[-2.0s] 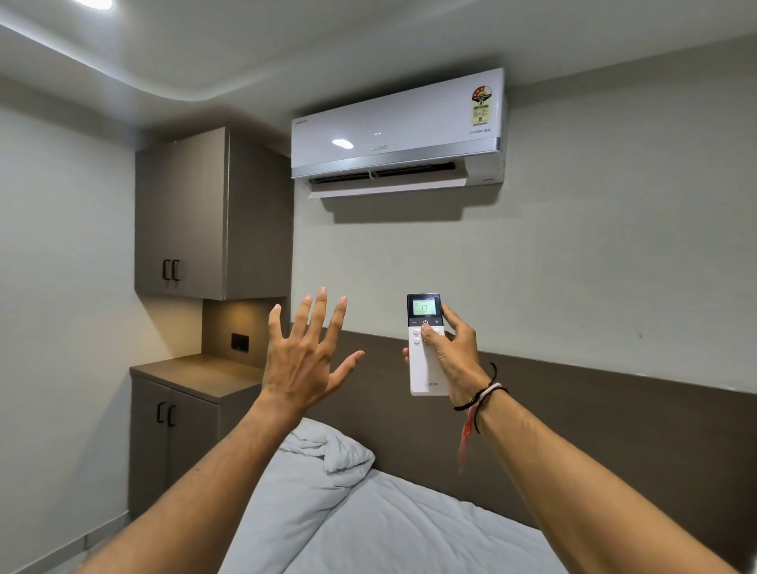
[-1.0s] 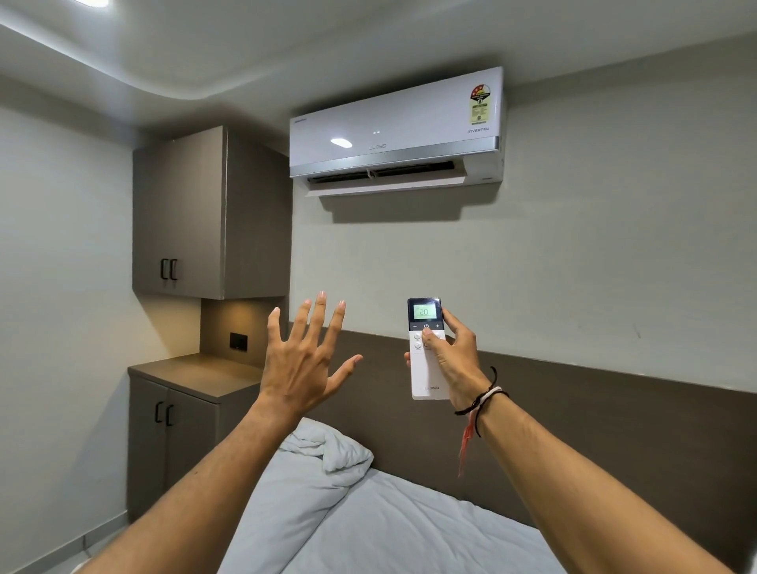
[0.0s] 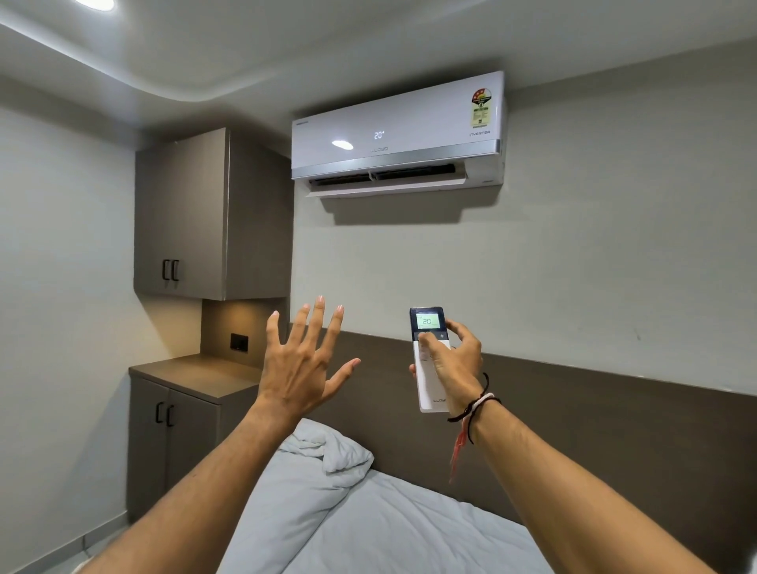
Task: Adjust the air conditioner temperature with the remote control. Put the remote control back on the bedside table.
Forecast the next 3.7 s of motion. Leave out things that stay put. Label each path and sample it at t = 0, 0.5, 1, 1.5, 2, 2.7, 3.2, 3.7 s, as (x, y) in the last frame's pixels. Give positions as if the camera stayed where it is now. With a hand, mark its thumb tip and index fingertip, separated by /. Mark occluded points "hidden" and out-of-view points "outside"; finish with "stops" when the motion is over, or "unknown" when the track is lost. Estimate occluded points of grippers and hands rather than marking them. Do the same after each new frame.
white and black AC remote control: (432, 359) (439, 356) (435, 359) (437, 354) (443, 359) (576, 521) outside outside
left hand: (355, 360)/(332, 313) (354, 358)/(331, 312) (353, 361)/(329, 317) (351, 360)/(328, 315) (359, 362)/(336, 317) (510, 486)/(483, 427) outside outside
right hand: (419, 335)/(439, 320) (427, 331)/(446, 317) (423, 334)/(442, 319) (425, 330)/(444, 315) (415, 350)/(448, 325) (551, 500)/(569, 485) outside outside

